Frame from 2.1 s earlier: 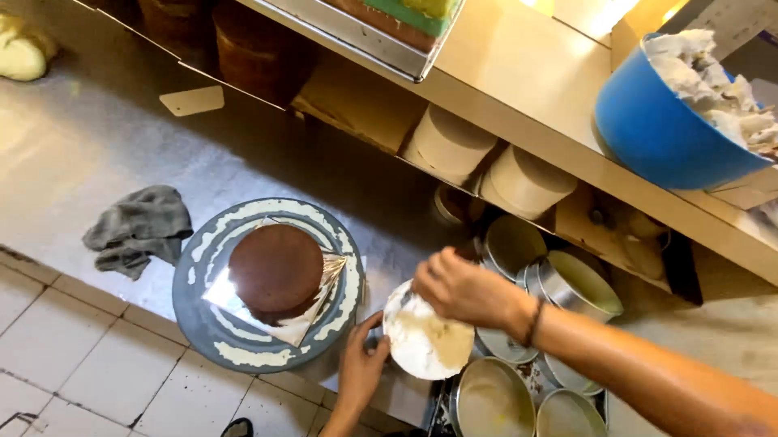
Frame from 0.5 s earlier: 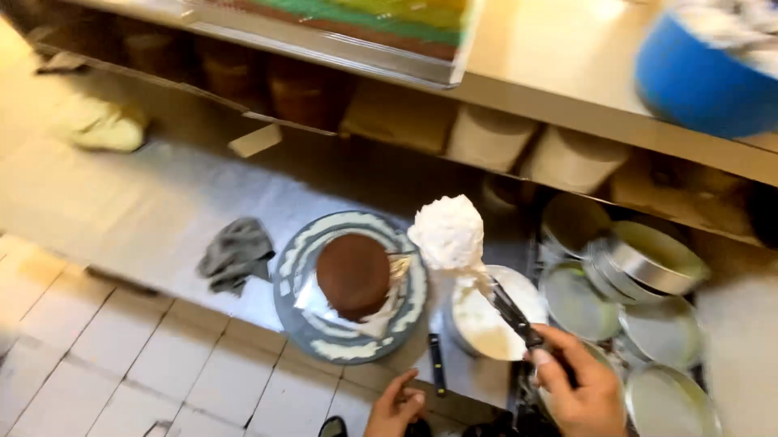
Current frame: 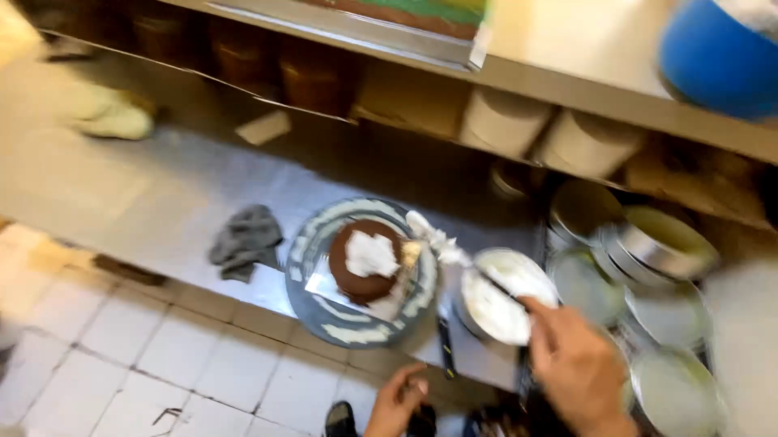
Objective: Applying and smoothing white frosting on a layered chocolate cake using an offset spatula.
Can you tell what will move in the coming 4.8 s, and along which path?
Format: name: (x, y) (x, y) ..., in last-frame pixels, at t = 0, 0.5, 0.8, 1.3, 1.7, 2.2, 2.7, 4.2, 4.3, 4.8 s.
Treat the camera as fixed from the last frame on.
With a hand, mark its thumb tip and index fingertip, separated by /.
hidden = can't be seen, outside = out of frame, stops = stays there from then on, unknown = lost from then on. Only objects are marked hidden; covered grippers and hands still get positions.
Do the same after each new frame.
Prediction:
wooden-handled offset spatula: (496, 284) (578, 314) (585, 368) (550, 344) (466, 319) (582, 300) (577, 305) (563, 250) (609, 246) (609, 311)
white frosting tub: (506, 297) (506, 297) (506, 297) (506, 297) (506, 297) (506, 297) (506, 297) (539, 309) (539, 293) (553, 310)
left hand: (424, 389)/(423, 369) (488, 382)/(460, 328) (518, 380)/(474, 323) (475, 393)/(456, 342) (434, 399)/(424, 354) (413, 403)/(416, 372) (439, 424)/(441, 399) (505, 288)/(469, 255) (511, 285)/(463, 244) (519, 297)/(464, 246)
right hand: (542, 326)/(533, 299) (615, 340)/(599, 313) (609, 379)/(593, 365) (584, 389)/(579, 364) (475, 335)/(462, 309) (629, 333)/(617, 304) (588, 302)/(581, 300) (596, 246)/(581, 238) (648, 253)/(620, 231) (651, 305)/(629, 291)

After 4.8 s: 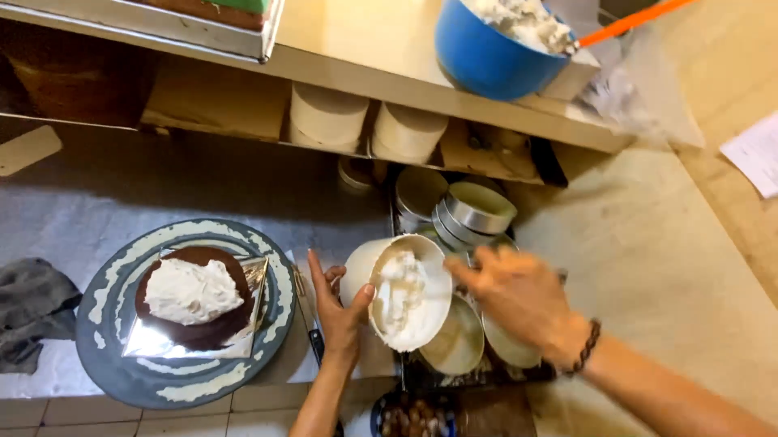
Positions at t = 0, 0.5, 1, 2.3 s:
wooden-handled offset spatula: (443, 275) (456, 350) (555, 426) (518, 418)
left hand: (371, 289)/(311, 250) (338, 296)/(302, 269) (344, 294)/(310, 270) (371, 302)/(316, 259)
right hand: (472, 266)/(455, 258) (478, 375)/(451, 341) outside/(556, 414) (541, 428)/(530, 410)

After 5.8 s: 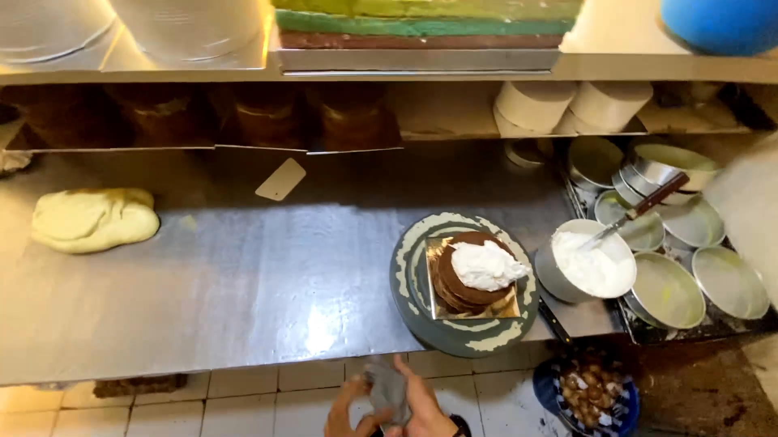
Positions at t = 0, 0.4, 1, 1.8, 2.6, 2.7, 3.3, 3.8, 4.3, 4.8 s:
black-handled spatula: (547, 316) (547, 316) (547, 316) (560, 271) (562, 294) (568, 292) (550, 303) (562, 298) (558, 305) (561, 308)
grey cloth: (388, 391) (290, 314) (325, 294) stops
worn grey cake turntable: (463, 284) (463, 284) (471, 279) (475, 271) (477, 281) stops
left hand: (380, 411)/(361, 377) (326, 306)/(313, 291) (414, 317)/(399, 302) (421, 248)/(422, 245) (451, 341)/(440, 332) (461, 346)/(451, 339) (453, 348)/(445, 339) (434, 335)/(418, 320) (432, 334)/(419, 324) (447, 346)/(429, 335)
right hand: (402, 360)/(384, 384) (480, 415)/(470, 407) (542, 316)/(546, 299) (532, 299)/(529, 299) (603, 326)/(581, 298) (606, 326)/(586, 302) (597, 333)/(573, 306) (601, 326)/(581, 298) (613, 339)/(587, 309) (598, 341)/(575, 314)

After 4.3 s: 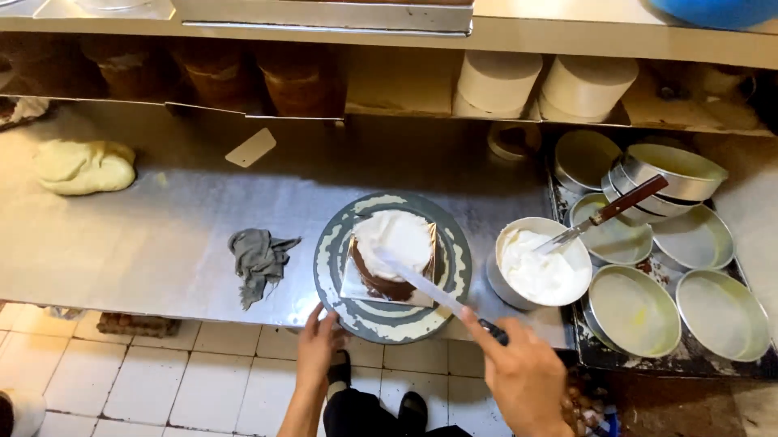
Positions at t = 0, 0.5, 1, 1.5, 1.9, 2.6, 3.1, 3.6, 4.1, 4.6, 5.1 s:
black-handled spatula: (442, 299) (455, 304) (454, 297) (443, 300) (459, 302) (462, 292) (468, 301) (452, 304) (448, 305) (445, 300) (437, 302)
left hand: (330, 313)/(329, 302) (344, 328)/(338, 316) (334, 315)/(331, 298) (330, 317)/(326, 301) (351, 334)/(344, 317) (358, 335)/(355, 325) (356, 329)/(362, 329) (390, 348)/(401, 350) (393, 342)/(403, 352) (358, 331)/(371, 340) (386, 357)/(396, 359)
right hand: (496, 345)/(466, 307) (484, 345)/(467, 313) (487, 343)/(475, 303) (494, 353)/(461, 311) (485, 353)/(472, 318) (488, 350)/(474, 314) (497, 355)/(481, 318) (488, 367)/(473, 331) (481, 366)/(466, 328) (475, 364)/(461, 326) (469, 361)/(456, 324)

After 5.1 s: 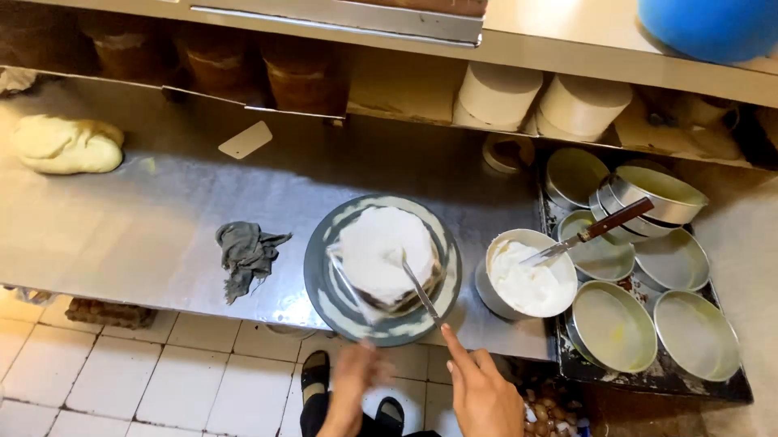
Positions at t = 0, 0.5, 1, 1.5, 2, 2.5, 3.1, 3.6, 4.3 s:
black-handled spatula: (429, 307) (426, 310) (406, 320) (548, 327) (611, 365) (564, 362) (605, 309) (577, 349) (514, 261)
left hand: (372, 359)/(382, 362) (414, 385)/(422, 377) (384, 366)/(385, 352) (361, 357)/(379, 355) (409, 380)/(420, 378) (405, 381)/(415, 379) (391, 387)/(400, 382) (348, 367)/(360, 362) (330, 325)/(339, 309)
right hand: (456, 368)/(446, 330) (450, 369)/(440, 331) (432, 377)/(424, 336) (549, 399)/(556, 364) (638, 428)/(659, 414) outside/(594, 387) (619, 312)/(609, 306) (606, 363)/(601, 364) (555, 261)/(540, 253)

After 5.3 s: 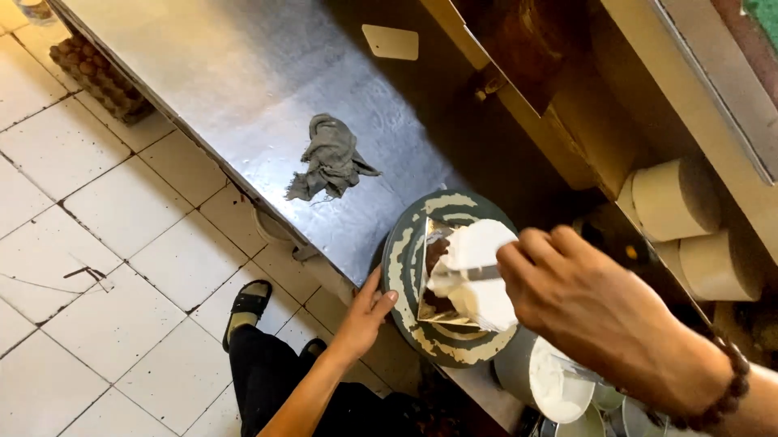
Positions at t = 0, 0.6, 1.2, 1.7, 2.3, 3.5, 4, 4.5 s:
black-handled spatula: (489, 272) (501, 237) (486, 274) (631, 367) outside (517, 263) (502, 290) (503, 297)
left hand: (394, 295)/(387, 263) (402, 326)/(401, 302) (404, 329)/(410, 311) (375, 331)/(390, 327) (514, 434)/(509, 367) (413, 323)/(415, 304) (409, 320)/(406, 294) (414, 326)/(413, 299)
right hand: (544, 279)/(537, 256) (535, 252)/(516, 225) (525, 285)/(535, 274) (730, 417)/(695, 387) outside (543, 277)/(535, 252) (542, 295)/(535, 275) (550, 305)/(545, 288)

